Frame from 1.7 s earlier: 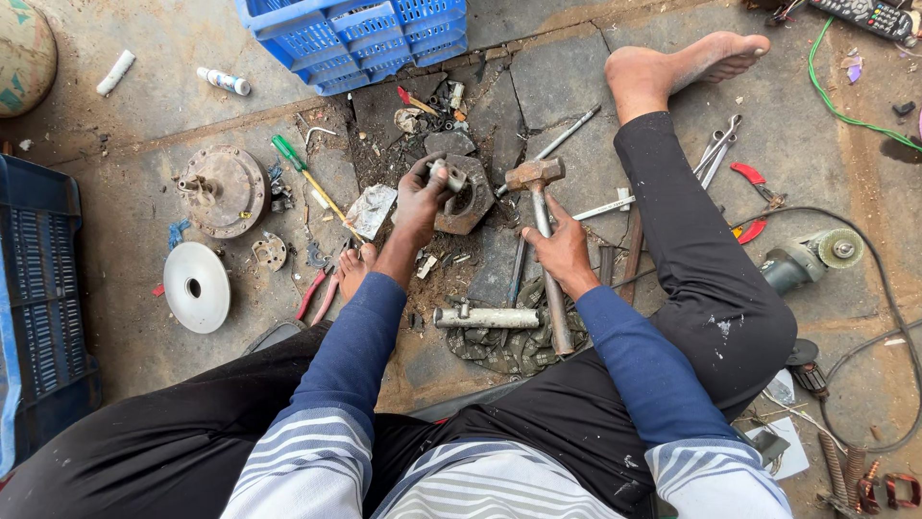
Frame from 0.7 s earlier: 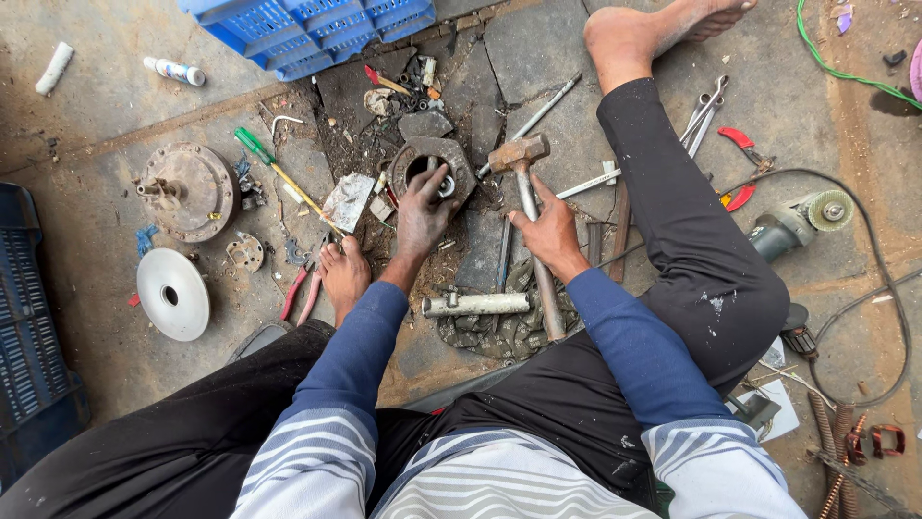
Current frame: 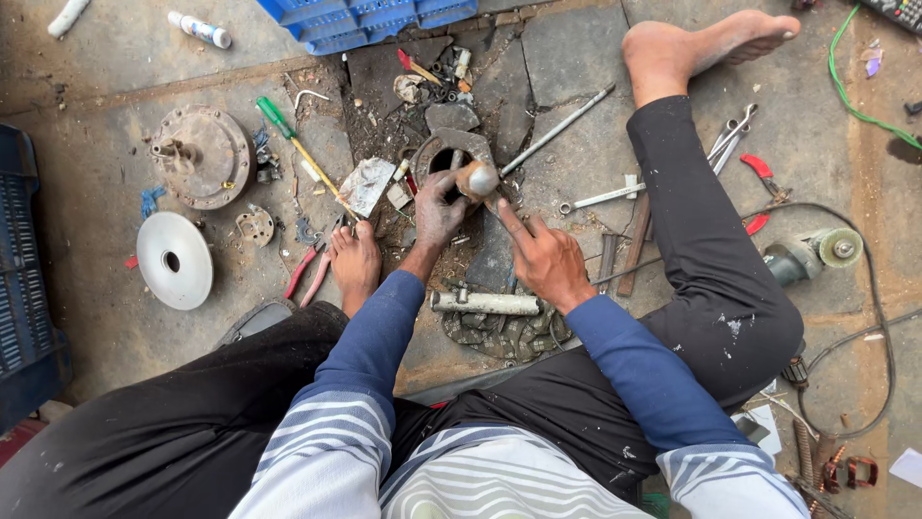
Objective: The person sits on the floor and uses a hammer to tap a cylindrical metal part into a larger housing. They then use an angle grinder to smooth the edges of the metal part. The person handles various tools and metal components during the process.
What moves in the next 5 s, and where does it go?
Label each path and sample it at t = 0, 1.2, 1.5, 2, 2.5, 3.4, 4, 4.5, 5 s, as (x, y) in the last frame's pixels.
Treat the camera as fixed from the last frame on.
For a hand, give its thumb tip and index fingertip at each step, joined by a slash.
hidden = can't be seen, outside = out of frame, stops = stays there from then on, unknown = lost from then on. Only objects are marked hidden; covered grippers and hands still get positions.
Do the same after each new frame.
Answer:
rusty hammer with metal handle: (500, 209) (508, 210) (503, 208) (516, 203) (567, 211) (582, 190) (617, 218) (666, 256) (666, 256)
short blocky metal sleeve: (458, 187) (465, 190) (467, 194) (474, 191) (414, 138) (543, 151) (661, 264) (845, 456) (715, 428)
left hand: (469, 199)/(463, 175) (474, 201)/(463, 176) (463, 202)/(464, 173) (475, 207)/(471, 181) (407, 139)/(416, 134) (522, 152)/(548, 112) (613, 256)/(653, 211) (443, 298)/(462, 259) (409, 288)/(436, 247)
right hand: (513, 243)/(501, 203) (514, 238)/(511, 210) (513, 242)/(505, 204) (524, 237)/(520, 197) (549, 209)/(578, 173) (567, 215)/(591, 200) (624, 281)/(691, 215) (841, 452)/(874, 451) (723, 434)/(729, 429)

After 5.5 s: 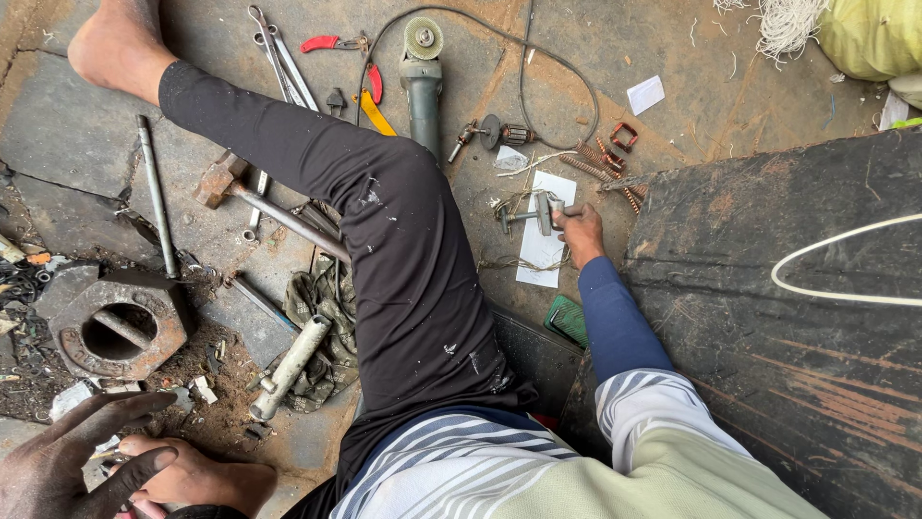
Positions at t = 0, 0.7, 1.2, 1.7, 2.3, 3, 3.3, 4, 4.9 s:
short blocky metal sleeve: (565, 212) (566, 213) (573, 210) (558, 214) (559, 209) (571, 180) (545, 118) hidden hidden
left hand: (167, 457)/(164, 401) (160, 450)/(155, 400) (159, 449)/(153, 398) (177, 441)/(169, 390) (180, 444)/(171, 392) (186, 437)/(175, 385) (173, 437)/(161, 384) (133, 421)/(127, 382) (146, 431)/(133, 398)
right hand: (556, 216)/(565, 213) (562, 214)/(566, 202) (565, 219)/(586, 197) (561, 215)/(575, 204) (566, 202)/(569, 197) (591, 172)/(574, 170) (571, 121)/(557, 99) (324, 346)/(285, 342) (244, 276)/(220, 244)

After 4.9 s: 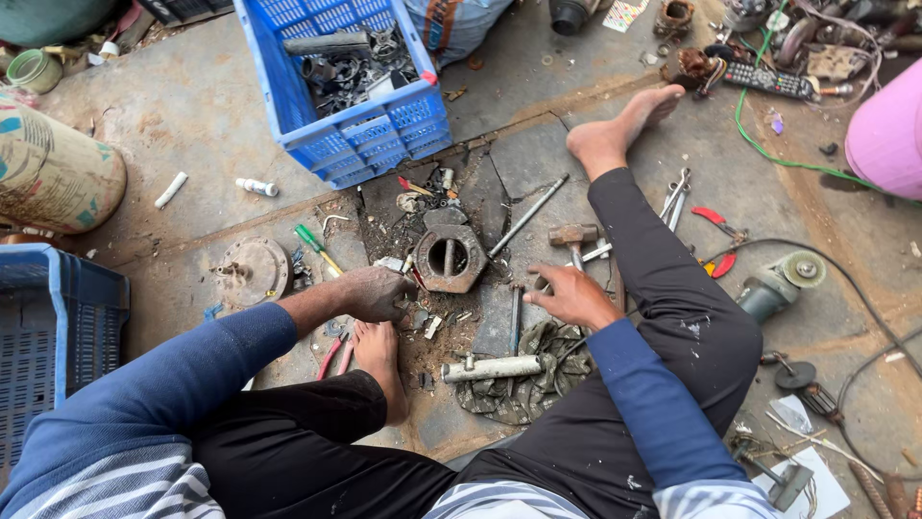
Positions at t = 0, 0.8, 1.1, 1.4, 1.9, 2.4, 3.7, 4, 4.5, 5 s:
long off-white metal tube: (493, 368) (493, 368) (493, 368) (493, 368) (493, 368) (493, 368) (486, 335) (480, 336) (514, 253) (485, 266)
left hand: (402, 322)/(410, 299) (615, 399)/(648, 357) (633, 405)/(643, 379) (668, 455)/(637, 425) outside (481, 328)/(490, 317) (447, 357)/(470, 302) (450, 346)/(478, 305) (481, 285)/(475, 245) (495, 283)/(480, 243)
right hand: (528, 299)/(531, 270) (593, 134)/(658, 107) (526, 259)/(536, 225) (647, 144)/(639, 137) (802, 97)/(801, 101) (523, 292)/(520, 270) (471, 353)/(478, 321) (473, 359)/(478, 317) (559, 243)/(547, 239) (522, 264)/(499, 270)

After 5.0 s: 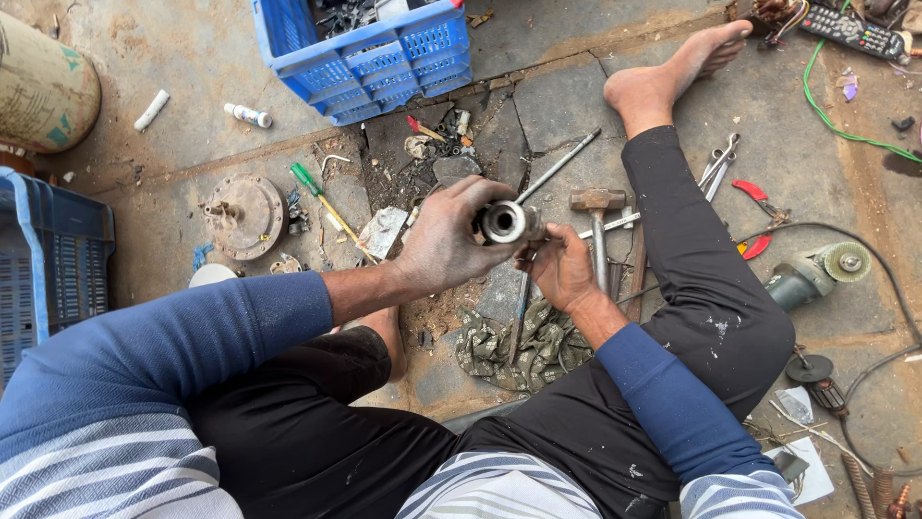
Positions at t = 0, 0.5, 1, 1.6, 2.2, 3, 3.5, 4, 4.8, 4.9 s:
long off-white metal tube: (510, 223) (523, 235) (522, 207) (514, 231) (436, 189) (443, 204) (482, 176) (469, 174) (436, 204) (437, 205)
left hand: (521, 249)/(509, 200) (540, 267)/(526, 210) (499, 230)/(492, 182) (470, 266)/(474, 223) (459, 205)/(449, 189) (455, 215)/(443, 193) (507, 208)/(495, 190) (485, 198)/(473, 181) (450, 215)/(439, 199) (451, 215)/(441, 199)
right hand: (551, 223)/(524, 226) (546, 224)/(511, 220) (575, 206)/(554, 209) (521, 238)/(535, 214) (530, 206)/(550, 174) (523, 216)/(539, 187) (513, 229)/(524, 199) (513, 230)/(532, 187) stops

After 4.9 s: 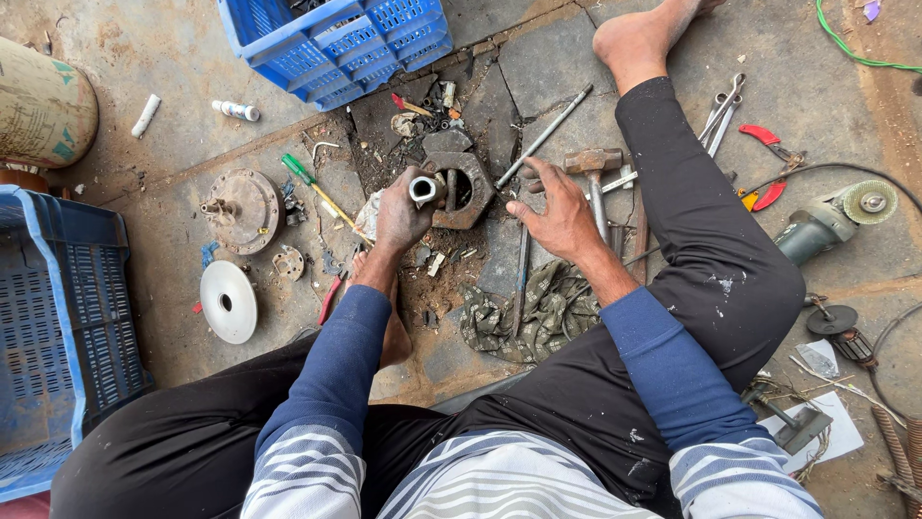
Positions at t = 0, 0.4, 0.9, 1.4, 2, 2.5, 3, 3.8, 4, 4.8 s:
long off-white metal tube: (426, 189) (437, 193) (438, 193) (443, 192) (443, 193) (438, 195) (435, 191) (437, 183) (413, 176) (406, 156)
long steel rod: (545, 136) (545, 136) (545, 136) (545, 136) (545, 136) (538, 133) (545, 138) (539, 201) (548, 234) (560, 134)
left hand: (443, 198)/(430, 182) (442, 199)/(434, 182) (445, 200)/(433, 182) (451, 202)/(435, 181) (443, 203)/(429, 180) (435, 202)/(427, 170) (432, 203)/(425, 174) (442, 200)/(429, 174) (432, 190)/(419, 170) (385, 150)/(409, 145)
right hand: (510, 208)/(526, 158) (510, 208)/(526, 160) (511, 210)/(525, 165) (560, 225)/(564, 211) (542, 180)/(533, 155) (548, 148)/(537, 138) (538, 141)/(548, 136) (537, 201)/(547, 196) (548, 228)/(556, 224) (558, 140)/(547, 127)

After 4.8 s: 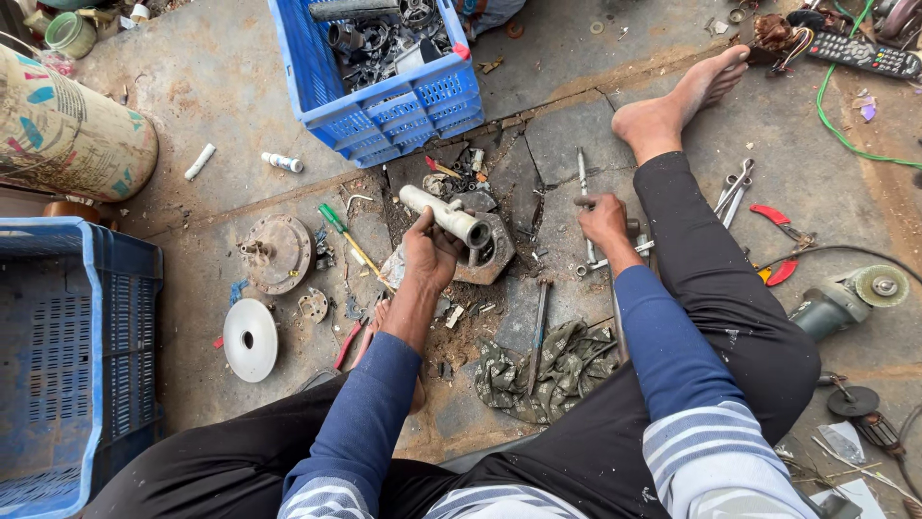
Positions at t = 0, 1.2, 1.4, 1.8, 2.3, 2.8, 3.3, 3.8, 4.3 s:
long off-white metal tube: (444, 216) (408, 235) (399, 246) (381, 264) (395, 253) (376, 265) (376, 284) (458, 290) (501, 294)
long steel rod: (586, 206) (579, 155) (569, 154) (595, 199) stops
left hand: (425, 210)/(447, 207) (395, 225)/(411, 231) (386, 234)/(401, 240) (359, 247)/(384, 246) (359, 253)/(385, 246) (337, 264)/(367, 252) (345, 274)/(375, 267) (473, 315)/(466, 298) (478, 316)/(473, 287)
right hand: (584, 211)/(574, 198) (570, 179)/(576, 150) (557, 163)/(570, 141) (579, 174)/(589, 148) outside outside (735, 322)/(754, 301) (599, 358)/(608, 330) (580, 407)/(569, 383)

